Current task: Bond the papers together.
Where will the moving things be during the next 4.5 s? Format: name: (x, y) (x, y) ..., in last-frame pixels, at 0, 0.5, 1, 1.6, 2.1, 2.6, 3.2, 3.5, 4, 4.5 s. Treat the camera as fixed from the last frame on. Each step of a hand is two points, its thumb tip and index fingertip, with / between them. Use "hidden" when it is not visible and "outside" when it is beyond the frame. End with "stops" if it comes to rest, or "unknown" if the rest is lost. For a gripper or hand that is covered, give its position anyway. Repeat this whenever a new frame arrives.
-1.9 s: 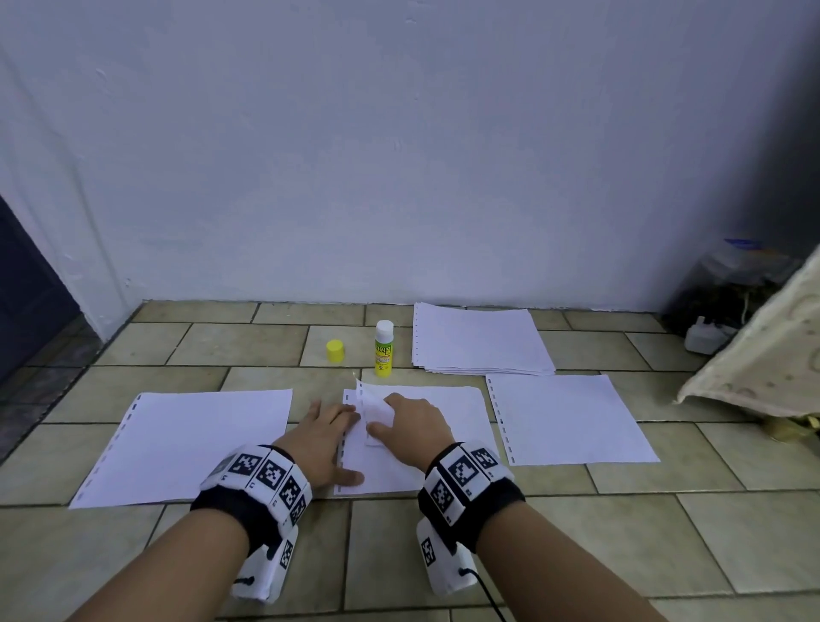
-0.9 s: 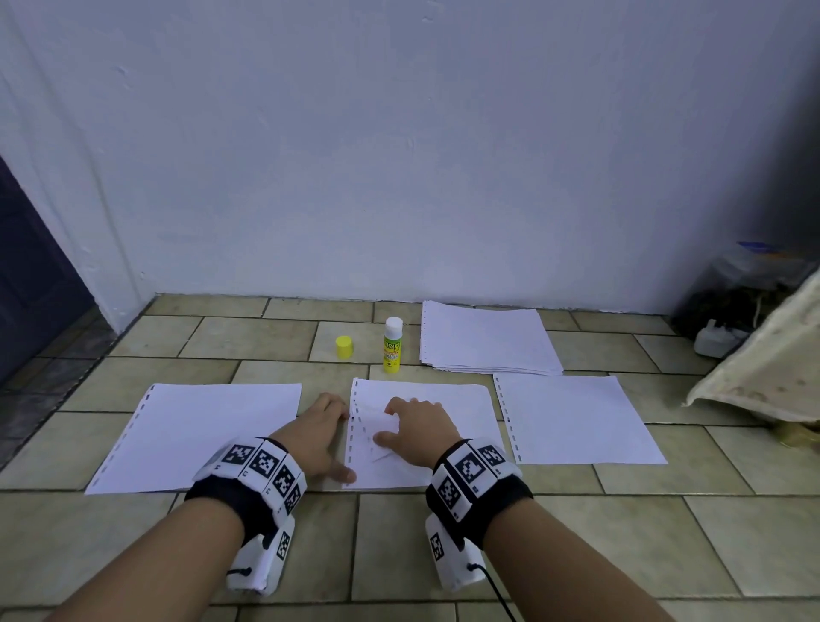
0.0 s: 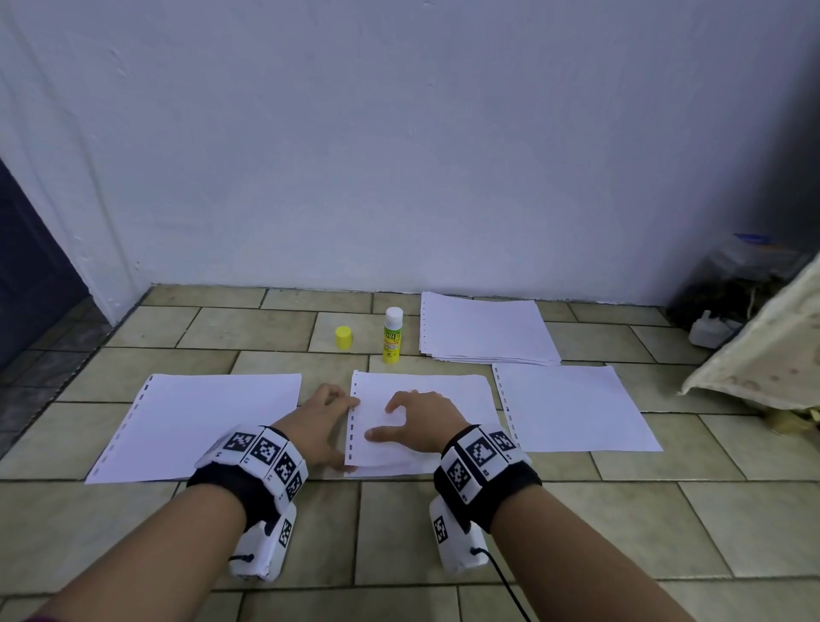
white perforated paper sheets: (423, 425) (422, 426) (424, 426) (421, 426) (427, 481) (422, 469) (425, 470) (422, 457) (417, 449) (416, 445)
left hand: (355, 466)/(358, 392) (360, 439)/(358, 392) (358, 460)/(359, 386) (356, 461)/(357, 385) (398, 453)/(411, 417) (381, 458)/(372, 392) (380, 458)/(361, 402) (371, 453)/(366, 403) (365, 457)/(352, 394) (353, 466)/(348, 392)
right hand: (365, 432)/(388, 411) (384, 457)/(389, 410) (385, 454)/(396, 402) (447, 420)/(468, 379) (445, 413)/(435, 407) (385, 446)/(366, 400) (430, 431)/(426, 389) (380, 453)/(385, 417) (388, 462)/(390, 397) (451, 453)/(453, 391)

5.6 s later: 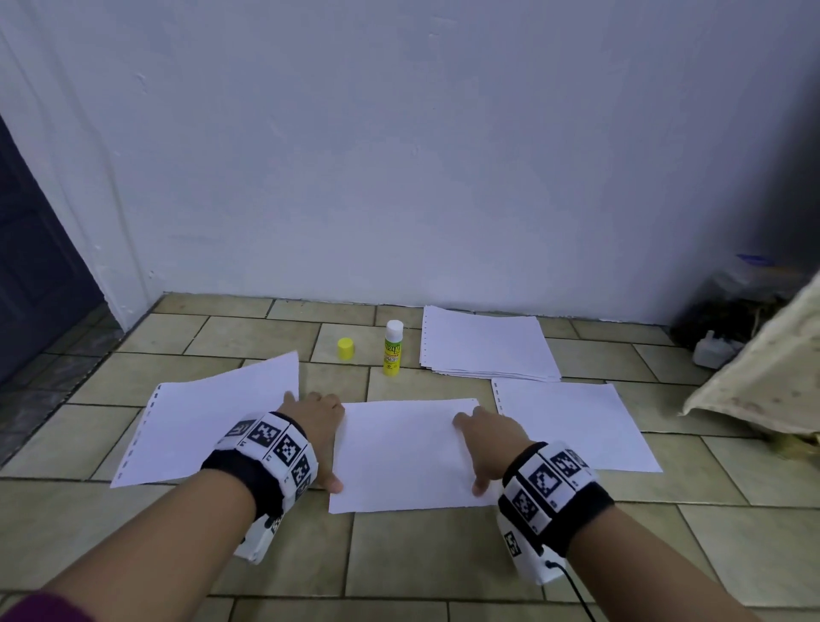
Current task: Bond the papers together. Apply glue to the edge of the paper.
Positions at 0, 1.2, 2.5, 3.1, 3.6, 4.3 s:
white perforated paper sheets: (410, 454) (412, 497) (408, 462) (414, 463) (503, 356) (480, 338)
left hand: (341, 484)/(339, 407) (390, 463)/(401, 410) (367, 474)/(346, 407) (373, 471)/(342, 407) (356, 466)/(346, 409) (367, 470)/(344, 407)
right hand: (473, 490)/(462, 424) (410, 473)/(398, 422) (448, 495)/(466, 406) (462, 462)/(455, 429) (552, 368)/(542, 349) (518, 361)/(510, 350)

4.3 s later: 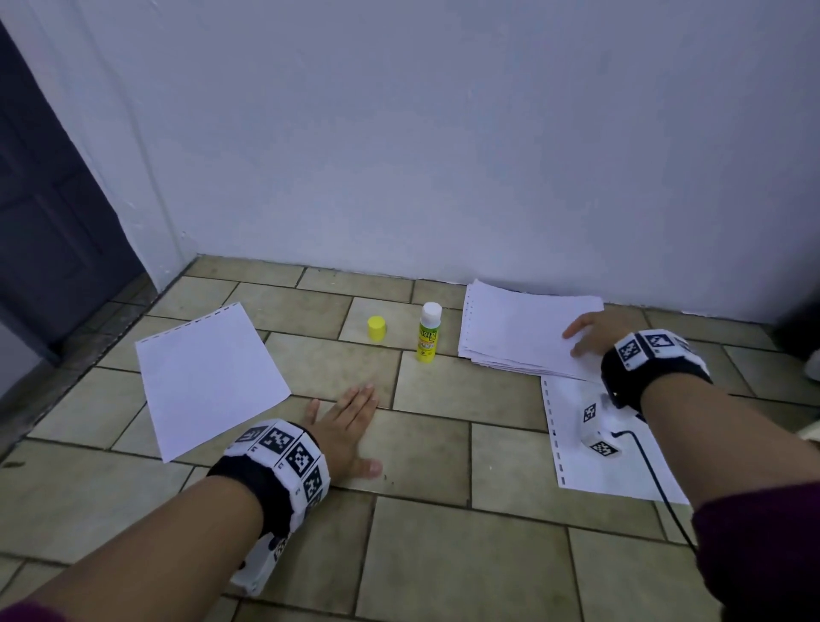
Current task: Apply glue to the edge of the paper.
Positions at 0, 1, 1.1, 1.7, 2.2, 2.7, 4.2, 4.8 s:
yellow glue stick: (428, 332) (428, 332) (428, 332) (428, 332) (428, 332) (437, 336) (517, 368) (458, 356)
white perforated paper sheet: (210, 378) (210, 378) (203, 373) (352, 439) (377, 439) (380, 438) (409, 476) (424, 465)
left hand: (391, 469)/(371, 394) (277, 386)/(306, 353) (226, 389)/(242, 358) (364, 474)/(388, 413) (392, 476)/(417, 418) (394, 476)/(418, 418) (423, 482)/(436, 422) (421, 498)/(430, 398)
right hand: (574, 356)/(566, 343) (575, 445)/(539, 404) (573, 442)/(538, 404) (561, 447)/(552, 433) (434, 349)/(455, 325) (431, 348)/(440, 344) (509, 370)/(523, 357) (461, 363)/(459, 342)

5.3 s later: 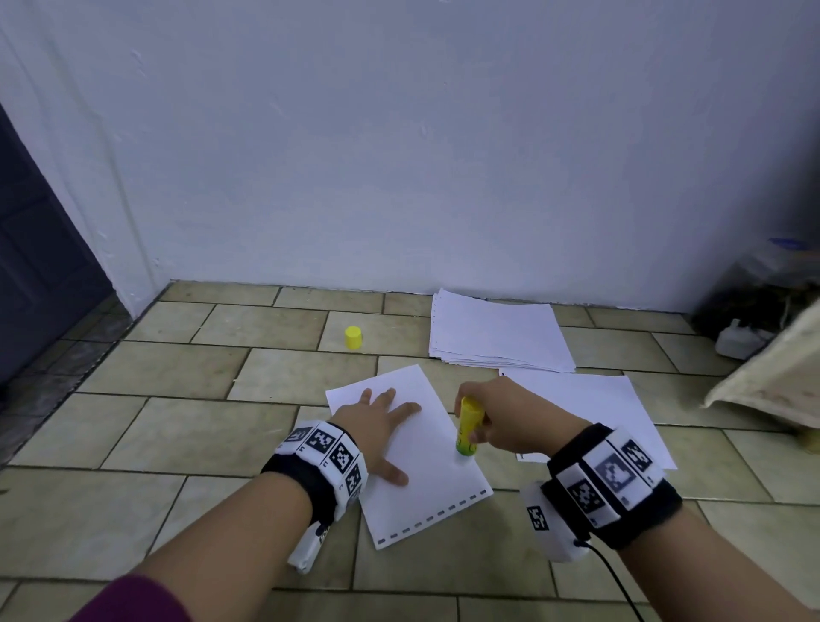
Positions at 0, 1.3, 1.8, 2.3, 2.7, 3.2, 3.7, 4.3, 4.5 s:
yellow glue stick: (469, 426) (433, 349) (474, 399) (481, 366) (429, 357) (436, 379) (510, 400) (414, 320) (399, 333)
white perforated paper sheet: (407, 450) (391, 446) (395, 445) (412, 466) (412, 449) (412, 449) (421, 446) (407, 439) (409, 435)
left hand: (404, 484)/(415, 403) (400, 450)/(413, 409) (400, 451)/(415, 409) (411, 460)/(406, 415) (413, 460)/(394, 411) (409, 459)/(395, 404) (368, 422)/(392, 404) (362, 455)/(377, 392) (366, 452)/(377, 389)
right hand: (470, 434)/(457, 411) (429, 358)/(433, 341) (472, 405)/(468, 382) (478, 371)/(482, 355) (425, 364)/(430, 347) (438, 384)/(434, 365) (512, 410)/(511, 395) (409, 330)/(404, 329) (394, 347)/(402, 336)

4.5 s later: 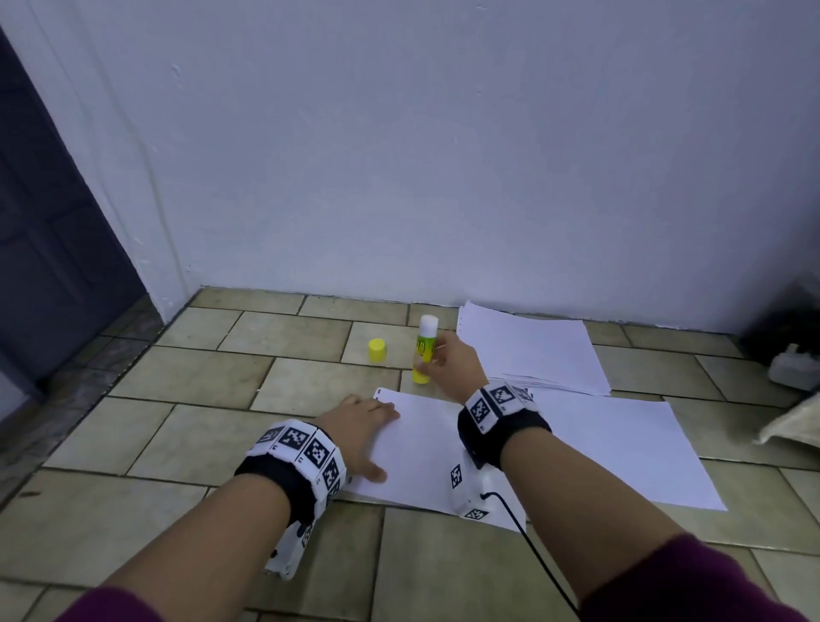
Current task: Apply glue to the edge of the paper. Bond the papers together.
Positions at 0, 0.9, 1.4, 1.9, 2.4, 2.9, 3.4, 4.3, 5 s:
white perforated paper sheet: (432, 455) (439, 453) (453, 462) (428, 497) (427, 497) (424, 498) (421, 499) (378, 470) (375, 472)
white perforated paper sheet: (625, 449) (616, 447) (613, 443) (464, 457) (458, 460) (457, 461) (456, 460) (455, 469) (454, 469)
left hand: (387, 471)/(400, 405) (385, 477)/(399, 418) (401, 504)/(406, 429) (404, 507)/(406, 419) (384, 495)/(391, 425) (386, 495)/(391, 422) (385, 497)/(388, 424) (382, 497)/(380, 407) (384, 497)/(380, 407)
right hand: (418, 362)/(426, 351) (544, 438)/(578, 407) (563, 459)/(583, 444) (406, 478)/(440, 452) (403, 476)/(443, 445) (404, 479)/(444, 444) (404, 480)/(445, 421) (405, 498)/(430, 443) (399, 501)/(430, 441)

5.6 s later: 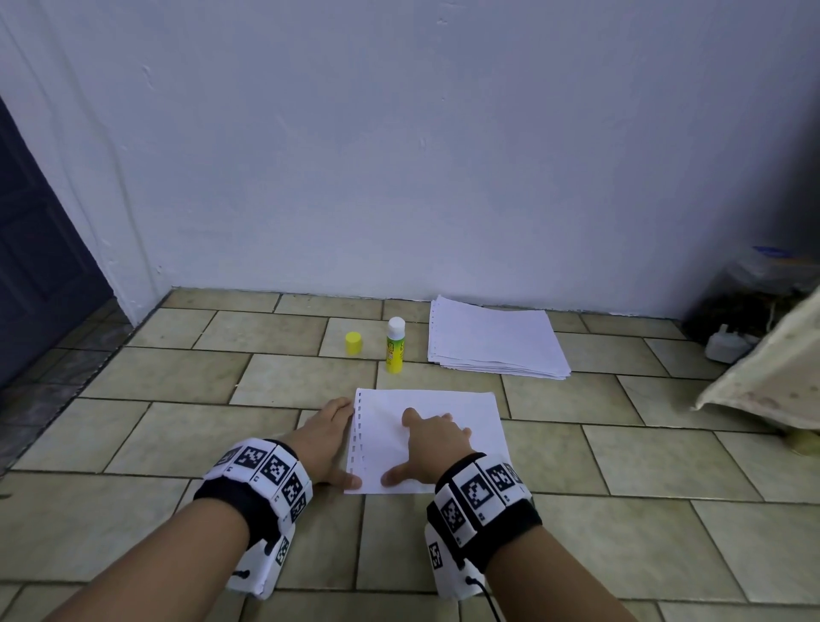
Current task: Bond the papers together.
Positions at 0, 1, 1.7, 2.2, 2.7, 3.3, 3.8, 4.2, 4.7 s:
white perforated paper sheet: (429, 441) (430, 443) (428, 443) (429, 486) (463, 484) (460, 481) (459, 472) (461, 456) (452, 454)
left hand: (365, 478)/(355, 393) (358, 479)/(363, 401) (355, 475)/(360, 393) (393, 466)/(373, 436) (419, 488)/(414, 412) (417, 491)/(401, 408) (388, 448)/(393, 435) (389, 480)/(393, 409) (387, 482)/(386, 413)
right hand: (379, 481)/(409, 424) (410, 464)/(410, 419) (469, 438)/(483, 395) (475, 424)/(470, 408) (426, 443)/(416, 420) (460, 444)/(470, 395) (463, 440)/(464, 421) (418, 460)/(404, 412) (472, 435)/(460, 400)

